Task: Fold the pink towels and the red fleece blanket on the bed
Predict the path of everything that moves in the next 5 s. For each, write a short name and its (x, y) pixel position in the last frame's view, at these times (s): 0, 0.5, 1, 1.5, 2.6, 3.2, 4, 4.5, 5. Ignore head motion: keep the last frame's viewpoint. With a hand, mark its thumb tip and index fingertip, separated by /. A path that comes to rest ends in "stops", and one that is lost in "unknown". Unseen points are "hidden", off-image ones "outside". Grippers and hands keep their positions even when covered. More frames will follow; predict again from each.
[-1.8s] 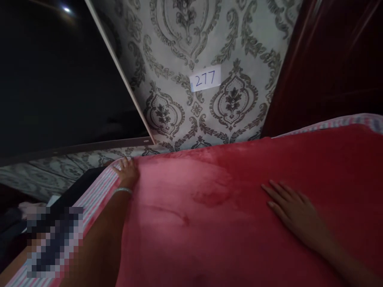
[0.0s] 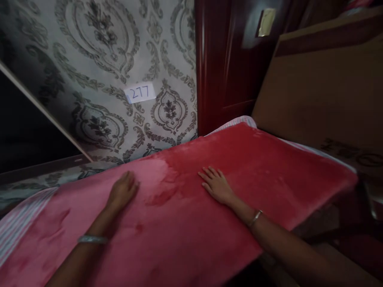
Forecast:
left hand: (135, 182)/(134, 174) (172, 185)/(165, 175) (171, 187)/(166, 176) (164, 192)/(161, 176) (167, 191)/(168, 174) (165, 192)/(165, 175) unknown
right hand: (203, 183)/(198, 173) (200, 181)/(197, 171) (196, 163)/(191, 158) (243, 132)/(242, 130) (239, 123)/(237, 121) (252, 141)/(248, 138) (316, 159)/(310, 155) (311, 176)/(305, 168) (257, 200)/(247, 185)

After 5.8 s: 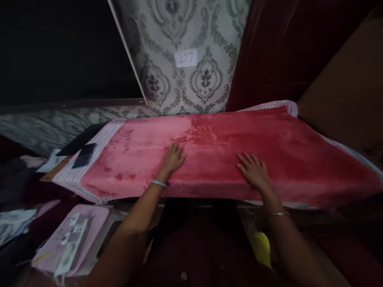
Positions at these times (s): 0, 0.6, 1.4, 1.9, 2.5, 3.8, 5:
red fleece blanket: (215, 151) (215, 151) (215, 151) (215, 151) (211, 149) (204, 152) (203, 152)
left hand: (186, 156)/(184, 147) (178, 156)/(181, 158) (136, 150)/(136, 143) (128, 154)/(133, 150) (131, 152)/(133, 150) (143, 151)/(144, 149) (137, 142)/(138, 141)
right hand: (239, 164)/(238, 155) (239, 166)/(238, 157) (215, 153)/(213, 152) (203, 151)/(203, 151) (200, 150)/(200, 151) (203, 149)/(201, 151) (202, 143)/(204, 147)

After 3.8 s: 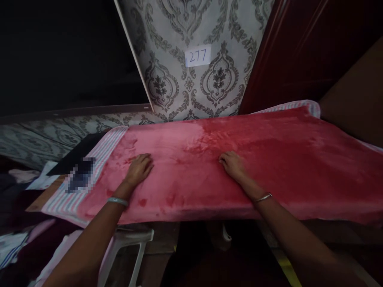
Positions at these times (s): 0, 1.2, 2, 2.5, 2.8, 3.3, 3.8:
red fleece blanket: (218, 161) (218, 161) (218, 163) (221, 161) (222, 161) (224, 161) (222, 169)
left hand: (151, 166)/(152, 163) (144, 156)/(145, 154) (146, 157)/(147, 158) (149, 158)/(147, 162) (146, 159)/(144, 162) (143, 156)/(141, 162) (144, 162)/(137, 167)
right hand: (222, 160)/(219, 163) (222, 154)/(223, 159) (215, 159)/(220, 164) (215, 160)/(221, 166) (214, 161)/(221, 166) (216, 158)/(221, 163) (220, 151)/(225, 157)

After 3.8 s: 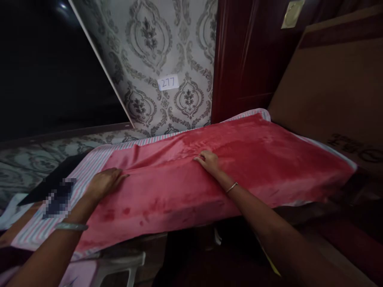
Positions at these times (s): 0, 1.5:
left hand: (127, 173)/(120, 179) (133, 189)/(132, 191)

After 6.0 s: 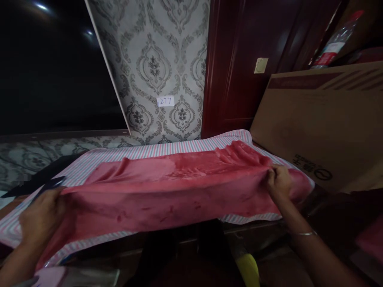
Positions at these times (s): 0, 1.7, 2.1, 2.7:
red fleece blanket: (183, 185) (192, 163) stops
left hand: (62, 196)/(68, 179) (124, 156)/(119, 158) (105, 180)/(101, 179) (104, 172)/(107, 177)
right hand: (269, 169)/(267, 170) (217, 156)/(215, 157) (212, 189)/(206, 175) (209, 174)/(207, 172)

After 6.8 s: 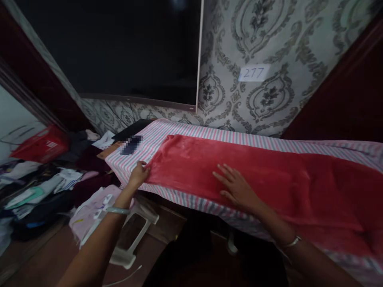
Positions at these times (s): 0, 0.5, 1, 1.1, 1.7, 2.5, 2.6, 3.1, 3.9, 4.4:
red fleece blanket: (263, 179) (248, 176) (227, 171) (226, 171) (223, 170) (210, 164) (209, 164) (208, 161) (238, 170) (262, 174)
left hand: (149, 168)/(146, 166) (150, 172)/(145, 166) (149, 176)/(148, 170) (149, 176)/(148, 170) (149, 176)/(147, 171) (147, 157)/(143, 151) (147, 158)/(143, 152) (141, 155)/(139, 151) (144, 153)/(140, 150) (179, 162)/(174, 151)
right hand: (221, 191)/(214, 176) (200, 163)/(194, 162) unknown

